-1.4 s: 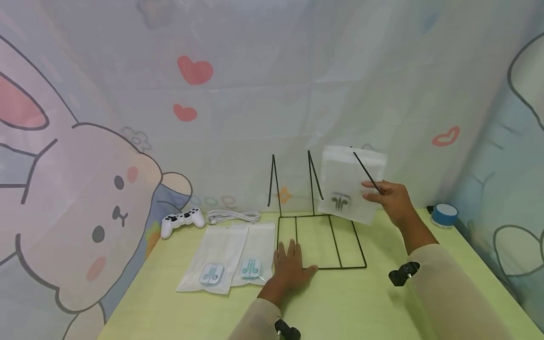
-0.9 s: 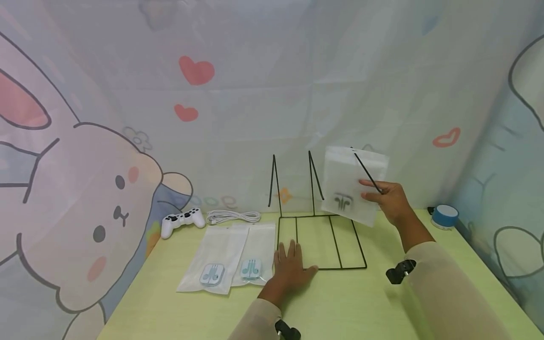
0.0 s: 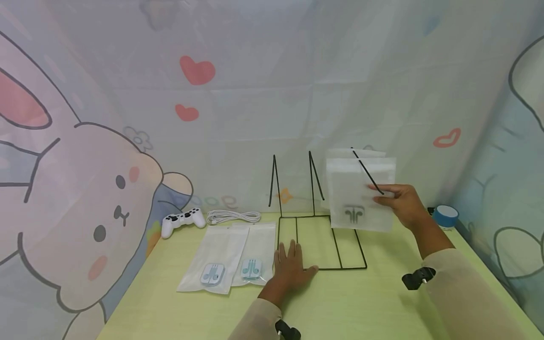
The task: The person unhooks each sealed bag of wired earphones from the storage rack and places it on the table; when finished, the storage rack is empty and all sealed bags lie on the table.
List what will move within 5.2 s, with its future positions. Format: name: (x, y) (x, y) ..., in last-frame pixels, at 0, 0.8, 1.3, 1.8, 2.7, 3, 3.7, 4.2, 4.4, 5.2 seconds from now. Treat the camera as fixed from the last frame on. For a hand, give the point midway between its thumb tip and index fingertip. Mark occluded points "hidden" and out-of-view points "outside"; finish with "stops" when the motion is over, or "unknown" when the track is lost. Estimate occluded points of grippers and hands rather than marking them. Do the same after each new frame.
sealed bag with black earphones: (361, 194) (374, 205) (383, 214) (387, 221) (390, 228) (391, 233) (404, 240) (407, 246) (406, 249) (399, 246)
right hand: (362, 192) (374, 201) (384, 208) (391, 218) (397, 227) (395, 228) (400, 227) (402, 231) (398, 233) (392, 233)

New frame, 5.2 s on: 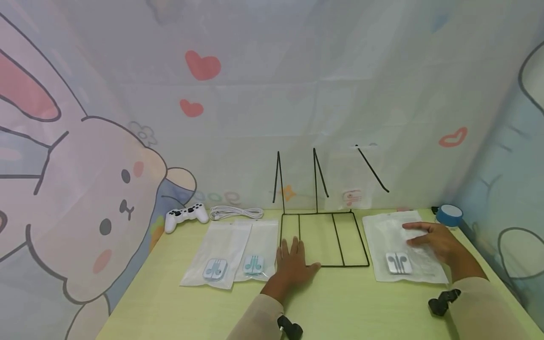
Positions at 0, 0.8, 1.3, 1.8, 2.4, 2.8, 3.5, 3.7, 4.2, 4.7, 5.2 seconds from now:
sealed bag with pink earphones: (356, 178) (356, 178) (356, 178) (356, 178) (356, 178) (357, 181) (359, 184) (363, 186) (372, 194) (383, 202) (389, 212)
right hand: (394, 232) (404, 224) (392, 215) (378, 202) (366, 189) (357, 189) (355, 188) (358, 187) (368, 190) (376, 196) (383, 205)

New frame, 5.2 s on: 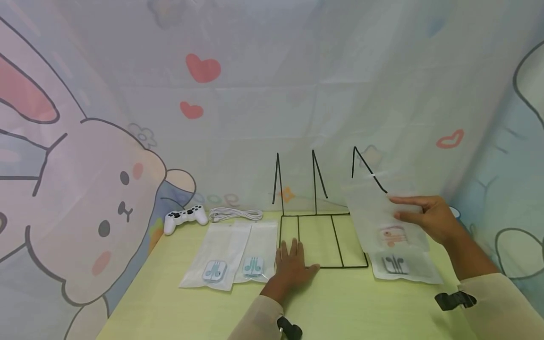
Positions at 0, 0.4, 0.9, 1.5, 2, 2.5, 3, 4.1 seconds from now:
sealed bag with pink earphones: (387, 212) (389, 221) (392, 227) (396, 234) (393, 241) (411, 247) (437, 250) (446, 259)
right hand: (382, 206) (386, 212) (391, 219) (394, 226) (390, 233) (407, 234) (430, 234) (431, 242)

